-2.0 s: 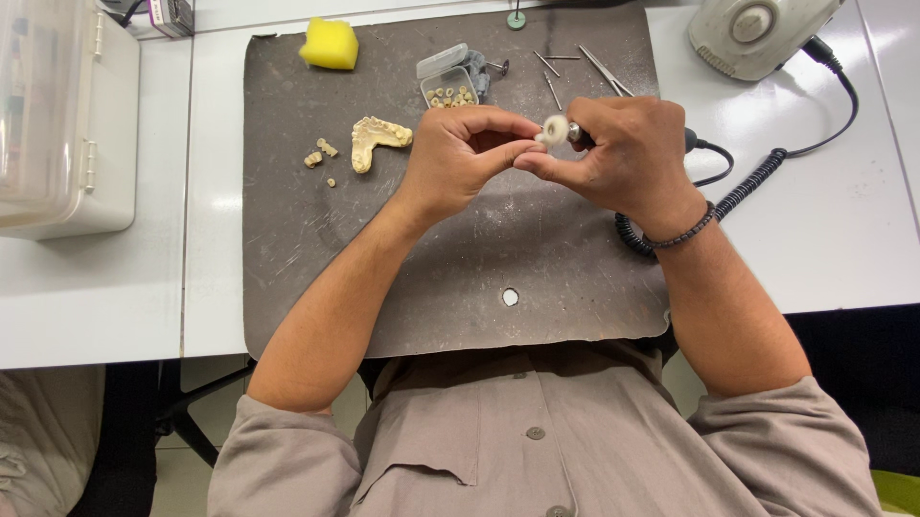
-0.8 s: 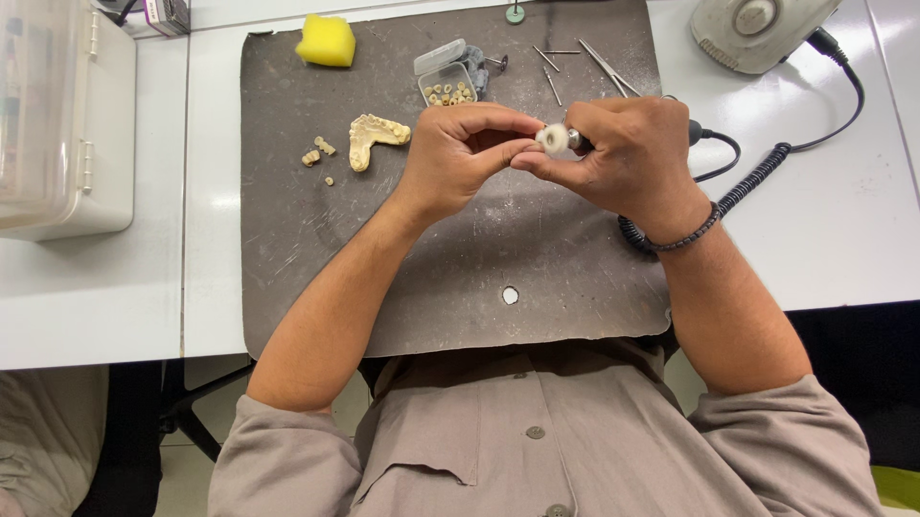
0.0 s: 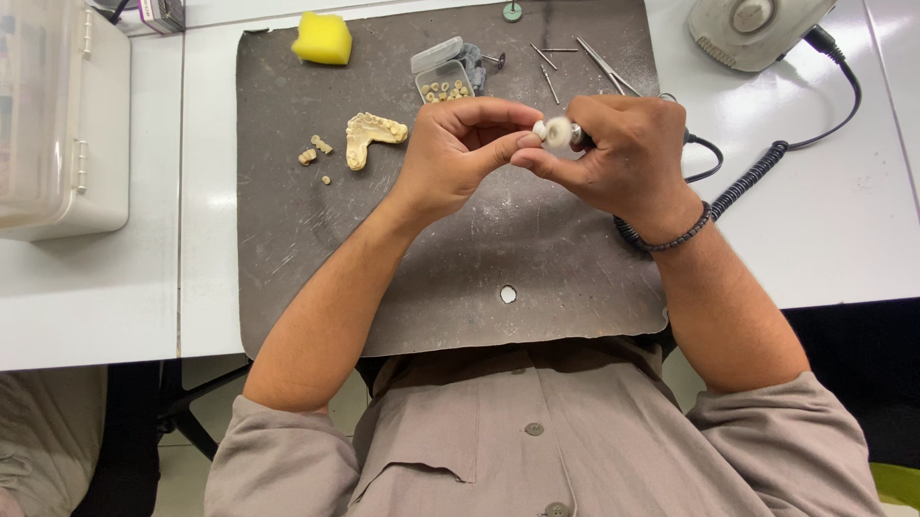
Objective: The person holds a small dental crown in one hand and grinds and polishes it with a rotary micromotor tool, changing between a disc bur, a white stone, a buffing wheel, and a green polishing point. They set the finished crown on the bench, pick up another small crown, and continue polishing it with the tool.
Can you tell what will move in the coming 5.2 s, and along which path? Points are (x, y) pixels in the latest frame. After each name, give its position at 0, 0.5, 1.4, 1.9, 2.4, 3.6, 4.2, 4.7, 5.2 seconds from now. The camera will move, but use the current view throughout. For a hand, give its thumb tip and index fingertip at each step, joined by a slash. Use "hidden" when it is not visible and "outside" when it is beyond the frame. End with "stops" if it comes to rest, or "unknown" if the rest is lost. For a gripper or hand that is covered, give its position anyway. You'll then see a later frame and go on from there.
small white dental crown: (539, 129) (545, 133) (544, 136) (544, 139) (540, 142) (543, 161) (539, 163) (537, 133) (535, 113)
rotary micromotor handpiece with white buffing wheel: (579, 136) (588, 130) (594, 126) (584, 137) (578, 133) (584, 159) (576, 157) (613, 165) (601, 150)
left hand: (530, 144)/(537, 122) (534, 144)/(546, 125) (532, 148)/(547, 125) (534, 149)/(546, 129) (531, 146)/(538, 134) (534, 166)/(542, 160) (531, 166)/(540, 161) (526, 142)/(539, 124) (526, 129)/(535, 104)
right hand: (509, 164)/(583, 150) (515, 158)/(581, 143) (514, 162)/(592, 143) (518, 165)/(594, 153) (517, 169)/(596, 151) (516, 184)/(589, 161) (510, 186)/(584, 167) (540, 143)/(561, 125) (543, 151)/(562, 123)

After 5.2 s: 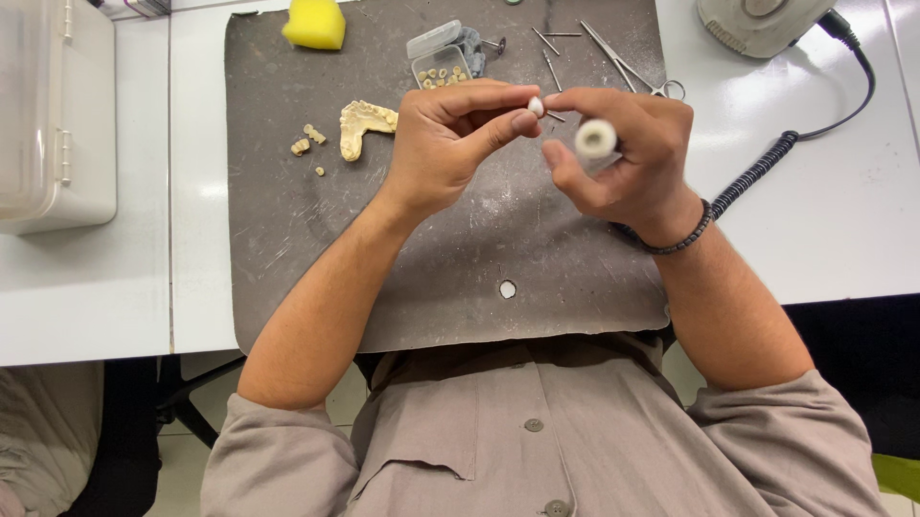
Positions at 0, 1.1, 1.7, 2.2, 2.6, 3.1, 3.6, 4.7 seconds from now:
small white dental crown: (536, 106) (544, 120) (544, 136) (546, 136) (535, 104) (538, 111) (539, 111) (550, 127)
rotary micromotor handpiece with white buffing wheel: (605, 145) (611, 127) (585, 133) (592, 132) (619, 137) (619, 133) (622, 130) (588, 129)
left hand: (527, 123)/(536, 96) (532, 136)/(546, 99) (535, 145)/(545, 124) (534, 144)/(544, 121) (527, 124)/(529, 101) (534, 135)/(531, 95) (534, 133)/(532, 104) (539, 147)/(552, 115)
right hand: (544, 147)/(565, 116) (526, 151)/(605, 136) (513, 160)/(590, 149) (516, 158)/(587, 147) (556, 119)/(558, 101) (547, 113)/(549, 108) (546, 113)/(548, 105) (520, 161)/(594, 144)

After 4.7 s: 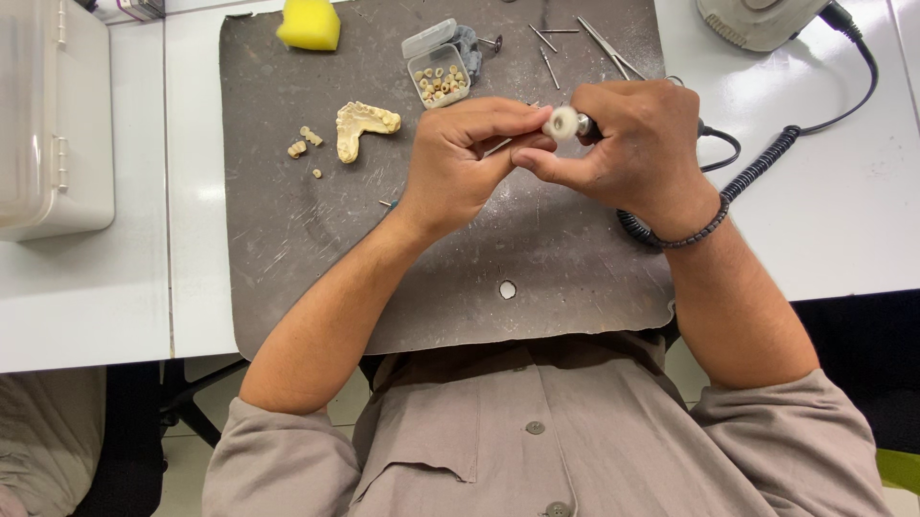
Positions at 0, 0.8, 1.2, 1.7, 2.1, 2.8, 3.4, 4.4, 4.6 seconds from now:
small white dental crown: (548, 126) (552, 124) (546, 109) (547, 117) (538, 106) (542, 108) (548, 123) stops
rotary micromotor handpiece with white buffing wheel: (586, 128) (591, 123) (608, 112) (587, 120) (607, 129) (599, 114) (586, 123) stops
left hand: (537, 147)/(550, 114) (545, 144)/(555, 111) (534, 126)/(551, 103) (539, 127)/(550, 117) (525, 113)/(537, 116) (532, 122)/(542, 94) (537, 138)/(546, 112) stops
right hand: (518, 161)/(593, 143) (516, 161)/(590, 141) (529, 151)/(608, 130) (533, 136)/(605, 137) (547, 121)/(557, 101) (523, 149)/(578, 126) (517, 168)/(600, 141) stops

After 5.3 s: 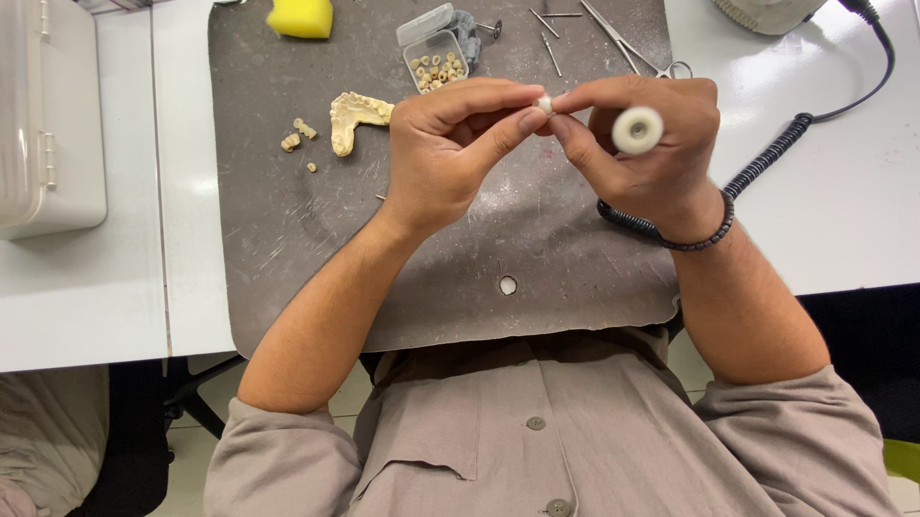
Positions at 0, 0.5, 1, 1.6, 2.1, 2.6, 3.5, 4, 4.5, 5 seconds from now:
small white dental crown: (543, 105) (554, 119) (556, 123) (556, 121) (557, 122) (524, 97) (568, 110) (571, 113) (571, 110) (570, 102)
rotary micromotor handpiece with white buffing wheel: (643, 134) (611, 108) (598, 121) (596, 122) (598, 121) (640, 57) (621, 96) (613, 99) (610, 99) (629, 82)
left hand: (533, 124)/(540, 94) (539, 130)/(548, 107) (541, 132)/(553, 112) (539, 132)/(550, 110) (542, 132)/(556, 109) (520, 116)/(527, 81) (552, 121)/(567, 100) (557, 125)/(572, 105) (556, 119)/(569, 99) (552, 114)/(564, 95)
right hand: (557, 115)/(562, 103) (529, 160)/(613, 123) (525, 157)/(609, 138) (525, 156)/(603, 140) (525, 156)/(607, 140) (624, 80)/(629, 58) (541, 145)/(632, 113) (540, 146)/(632, 117) (542, 137)/(631, 104) (542, 132)/(638, 102)

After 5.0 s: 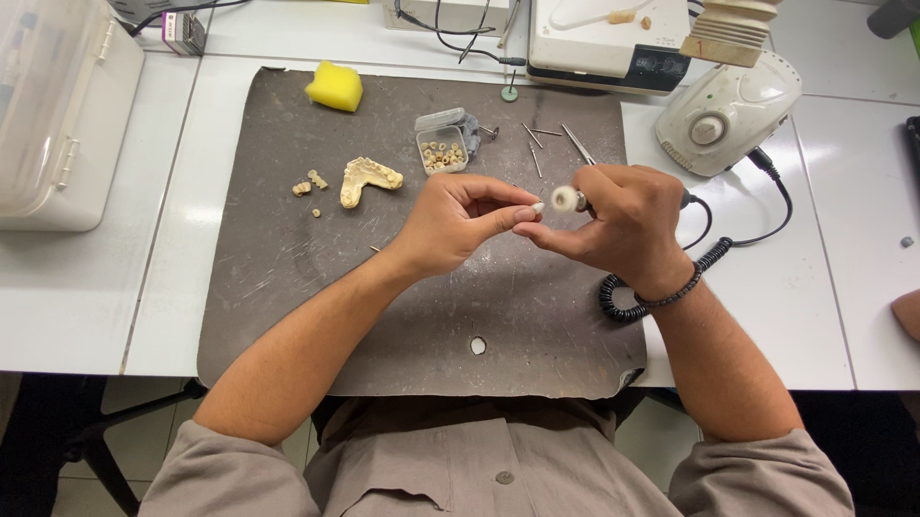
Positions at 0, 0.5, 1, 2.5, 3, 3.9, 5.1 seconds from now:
small white dental crown: (538, 208) (537, 211) (529, 194) (535, 230) (538, 223) (531, 202) (538, 228)
rotary micromotor handpiece with white buffing wheel: (584, 203) (569, 214) (592, 211) (567, 223) (585, 214) (595, 218) (571, 221)
left hand: (523, 215)/(534, 202) (524, 218)/(535, 206) (517, 198)/(527, 189) (526, 237)/(533, 226) (524, 230)/(539, 217) (522, 209)/(528, 198) (530, 237)/(539, 223)
right hand: (514, 228)/(589, 218) (512, 225)/(580, 224) (536, 203)/(539, 189) (514, 244)/(576, 232) (519, 236)/(581, 223) (535, 215)/(544, 200) (510, 254)/(591, 227)

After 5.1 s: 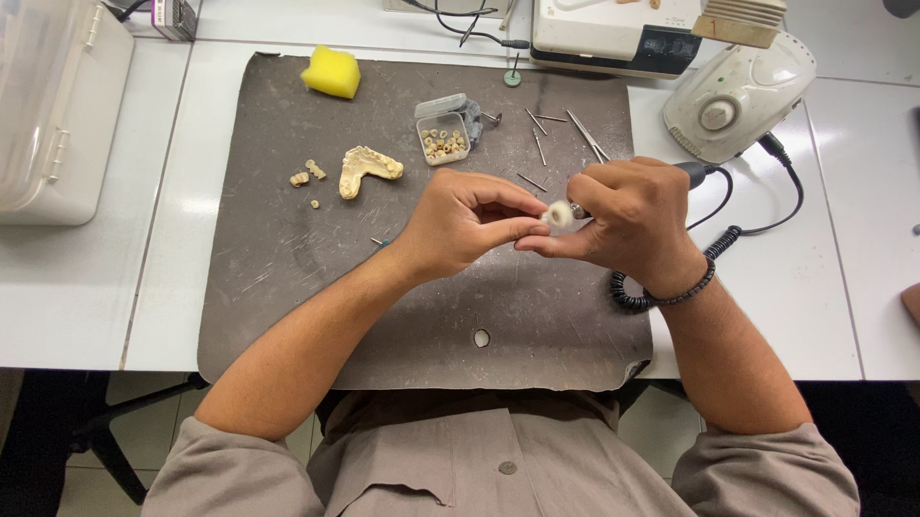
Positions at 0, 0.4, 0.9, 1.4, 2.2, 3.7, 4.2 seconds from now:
small white dental crown: (545, 218) (543, 215) (534, 190) (538, 186) (554, 206) (555, 211) (552, 216)
rotary micromotor handpiece with white buffing wheel: (579, 211) (578, 207) (596, 219) (608, 211) (587, 203) (588, 205) (582, 212)
left hand: (537, 228)/(546, 213) (534, 224)/(543, 209) (524, 199)/(528, 190) (526, 201)/(533, 187) (538, 221)/(547, 208) stops
right hand: (516, 245)/(599, 217) (514, 240)/(591, 217) (540, 211)/(542, 193) (548, 204)/(554, 182) (519, 235)/(591, 213) (518, 239)/(596, 214) (516, 239)/(587, 220)

